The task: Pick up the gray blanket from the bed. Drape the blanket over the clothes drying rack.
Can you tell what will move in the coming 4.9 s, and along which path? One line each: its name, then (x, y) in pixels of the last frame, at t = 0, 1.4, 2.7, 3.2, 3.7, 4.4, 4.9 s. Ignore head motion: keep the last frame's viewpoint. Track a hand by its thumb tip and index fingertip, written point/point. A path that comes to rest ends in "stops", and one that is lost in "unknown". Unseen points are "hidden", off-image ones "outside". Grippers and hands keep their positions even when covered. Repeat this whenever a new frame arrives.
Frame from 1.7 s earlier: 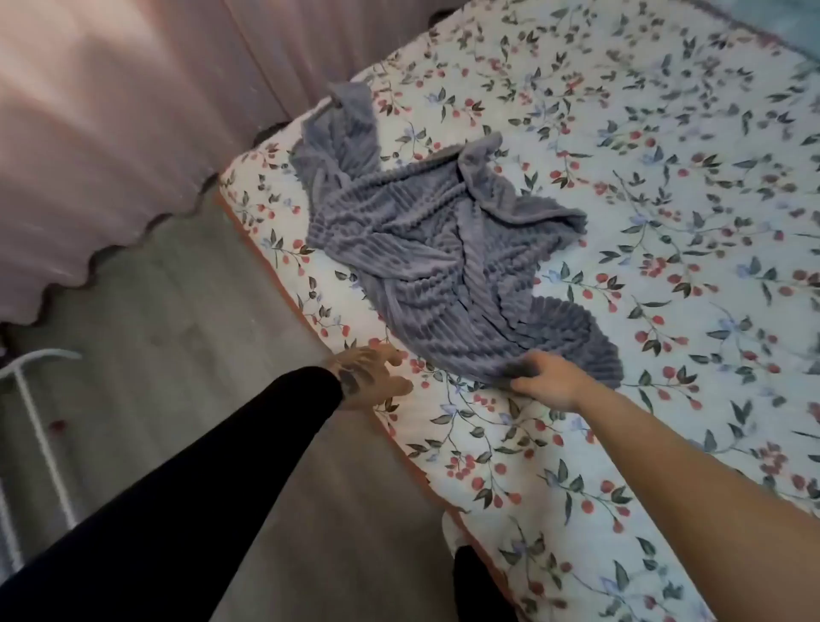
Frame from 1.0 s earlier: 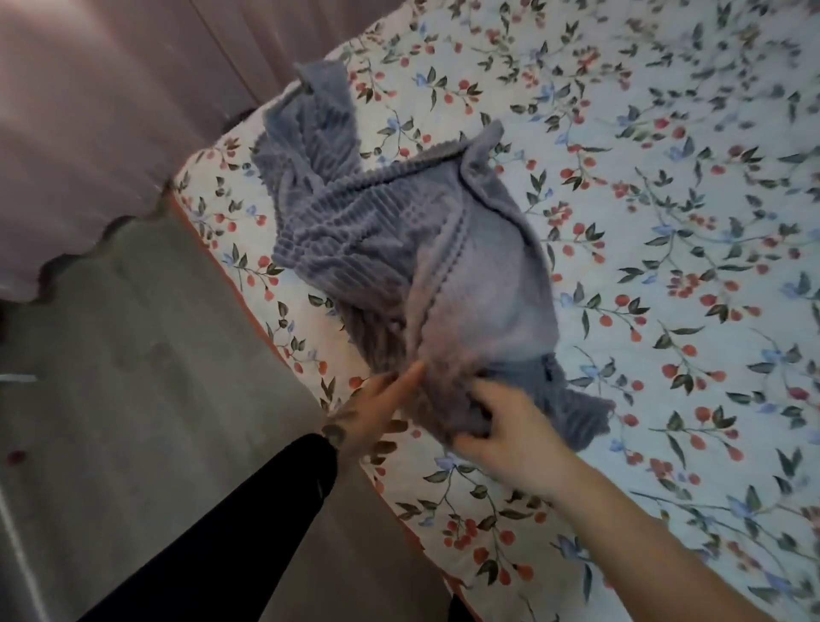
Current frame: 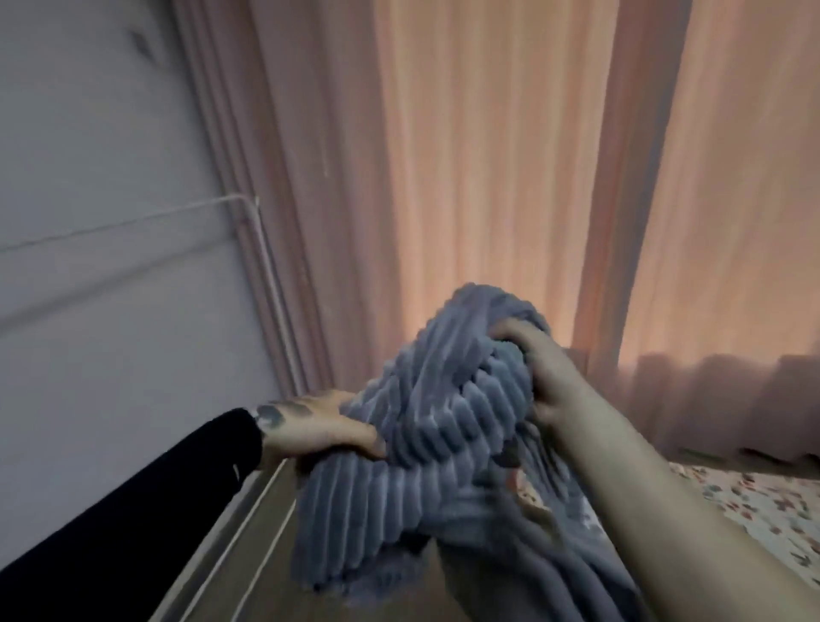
gray ribbed blanket: (442, 436) (14, 386) (22, 257) outside outside (29, 336) (35, 365)
left hand: (387, 456)/(391, 423) (15, 286)/outside outside outside outside outside outside
right hand: (476, 336)/(479, 347) outside outside outside outside (10, 211)/(17, 219) (78, 286)/(82, 297)

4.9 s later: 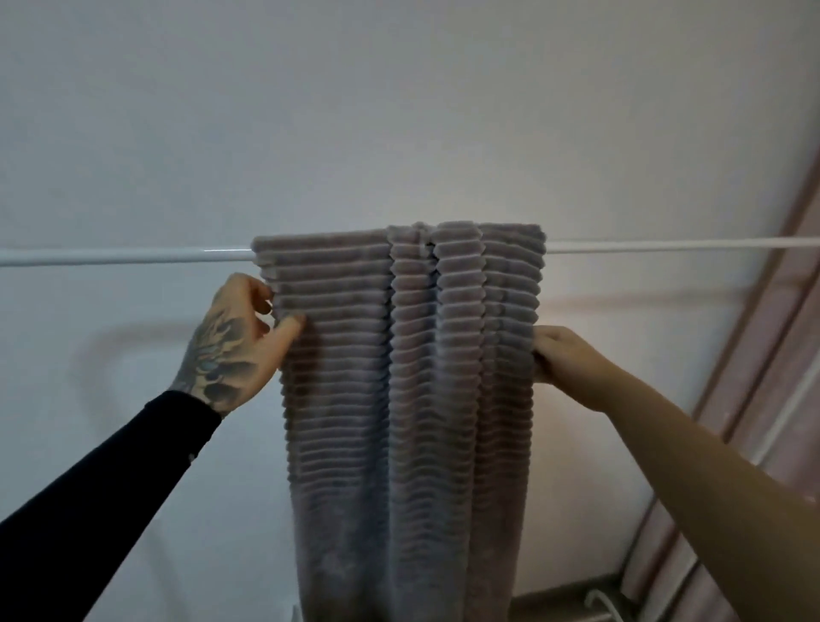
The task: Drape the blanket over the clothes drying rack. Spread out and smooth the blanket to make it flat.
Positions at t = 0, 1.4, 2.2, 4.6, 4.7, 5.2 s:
gray ribbed blanket: (407, 417) (432, 393) (440, 347) (549, 404) (531, 409) (588, 387)
left hand: (300, 311)/(272, 302) (473, 247)/(464, 268) (293, 187)/(313, 178) (648, 238)/(635, 225) (723, 311)/(690, 298) (777, 349)/(750, 356)
right hand: (515, 337)/(507, 363) (447, 303)/(438, 316) (563, 140)/(560, 163) (808, 236)/(763, 267) outside/(771, 275) (771, 311)/(761, 312)

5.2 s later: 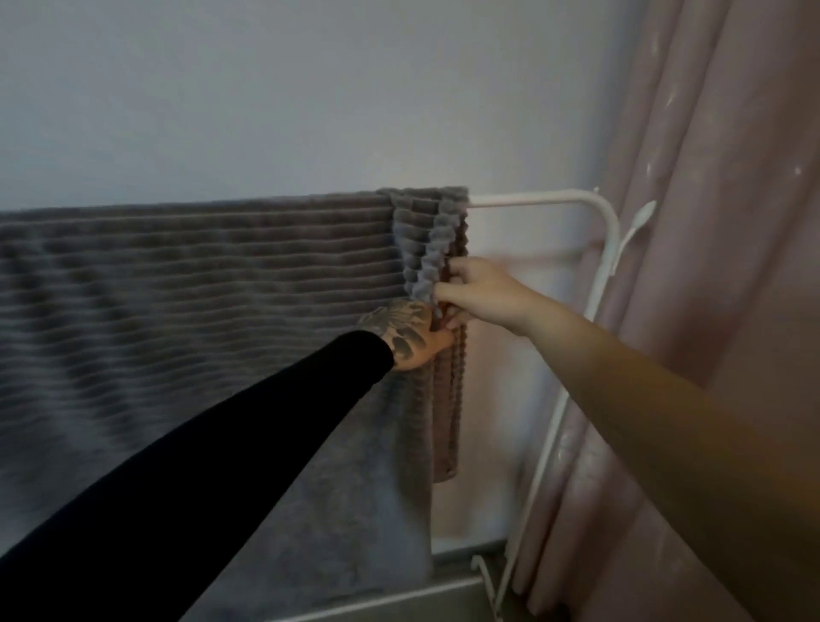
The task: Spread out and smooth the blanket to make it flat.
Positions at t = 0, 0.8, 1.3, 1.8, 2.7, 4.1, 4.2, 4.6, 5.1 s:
gray ribbed blanket: (243, 378) (300, 401) (310, 385) (305, 392) (346, 393) (331, 360) (332, 359) (322, 362) (312, 372)
left hand: (448, 333)/(427, 340) (432, 218)/(401, 197) (429, 190)/(421, 202) (411, 196)/(412, 192) (467, 253)/(433, 256) unknown
right hand: (423, 290)/(421, 290) (445, 295)/(446, 291) (442, 230)/(452, 249) (429, 186)/(427, 216) (504, 232)/(491, 260) (591, 284)/(576, 279) (581, 277)/(586, 265) (513, 384)/(514, 383) (538, 432)/(537, 429)

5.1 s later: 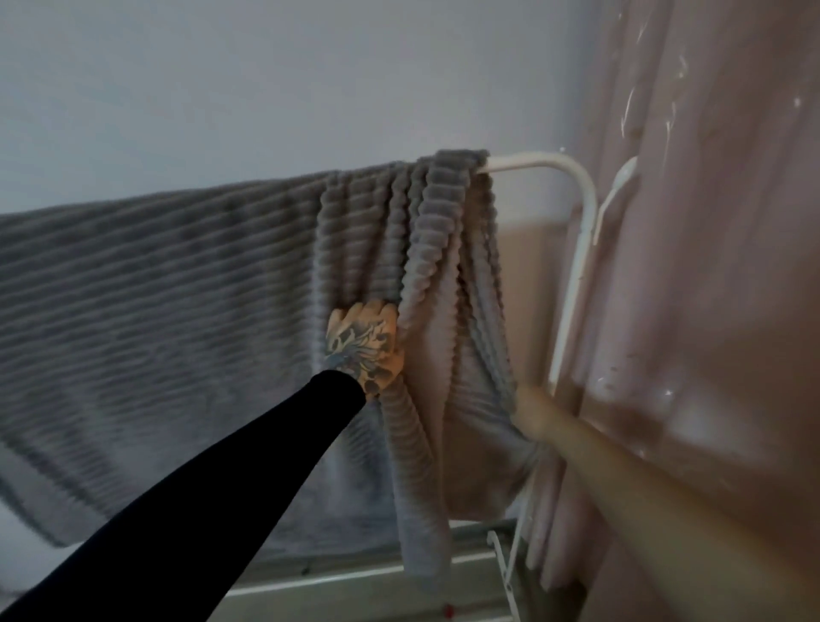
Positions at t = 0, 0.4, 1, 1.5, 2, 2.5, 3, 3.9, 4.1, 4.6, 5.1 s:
gray ribbed blanket: (269, 353) (269, 358) (220, 347) (220, 347) (71, 395) (89, 360) (17, 366) outside outside outside outside
left hand: (398, 344)/(391, 326) (446, 421)/(442, 348) (355, 333)/(354, 324) outside outside outside outside outside outside outside outside
right hand: (509, 409)/(511, 406) (469, 374)/(465, 365) (384, 277)/(387, 289) (53, 339)/(46, 352) outside outside outside outside outside outside outside

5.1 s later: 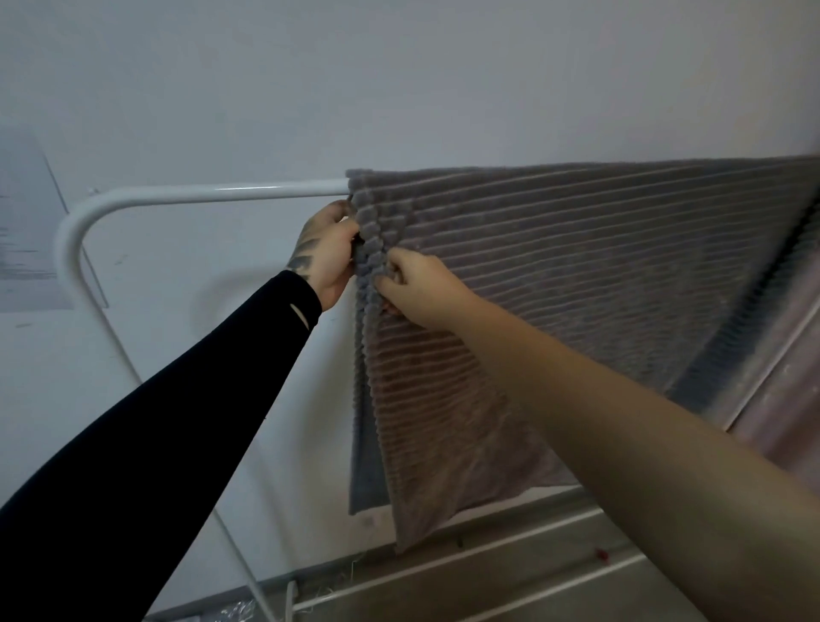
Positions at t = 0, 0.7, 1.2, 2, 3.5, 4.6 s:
gray ribbed blanket: (564, 321) (550, 325) (571, 322) (551, 305) (671, 299) (656, 309)
left hand: (367, 227)/(374, 223) (352, 256)/(357, 260) (402, 279)/(384, 289) (517, 417)/(486, 421) (791, 162)/(758, 170) (737, 189)/(739, 167)
right hand: (375, 276)/(391, 286) (359, 282)/(365, 296) (386, 308)/(383, 309) (526, 361)/(526, 367) outside outside/(816, 221)

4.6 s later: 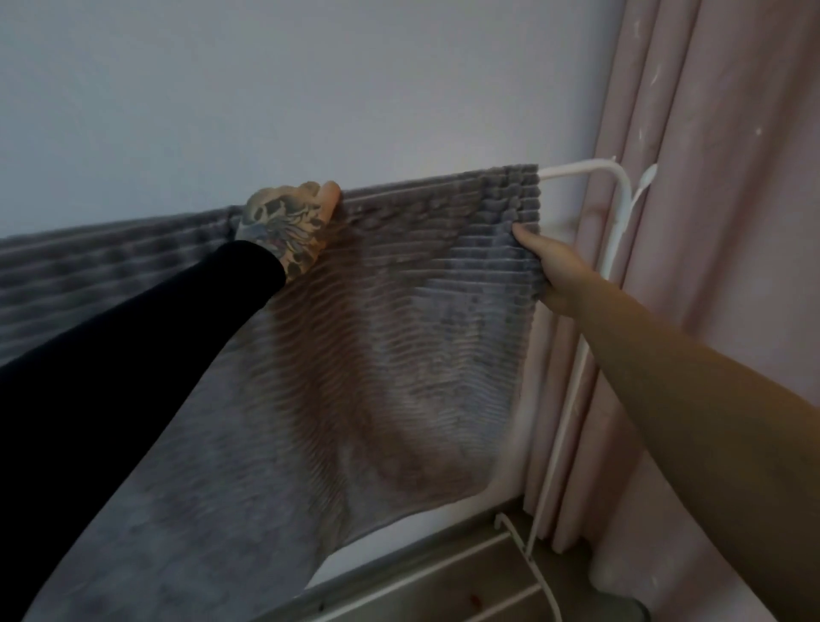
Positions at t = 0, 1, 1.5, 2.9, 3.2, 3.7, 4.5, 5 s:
gray ribbed blanket: (282, 385) (300, 382) (251, 402) (51, 455) (63, 449) (32, 465) (39, 444) (37, 460)
left hand: (328, 229)/(323, 201) (346, 259)/(321, 192) (293, 292)/(304, 243) outside outside outside outside outside
right hand: (510, 230)/(496, 246) (564, 220)/(557, 225) (341, 228)/(336, 213) outside outside outside outside outside

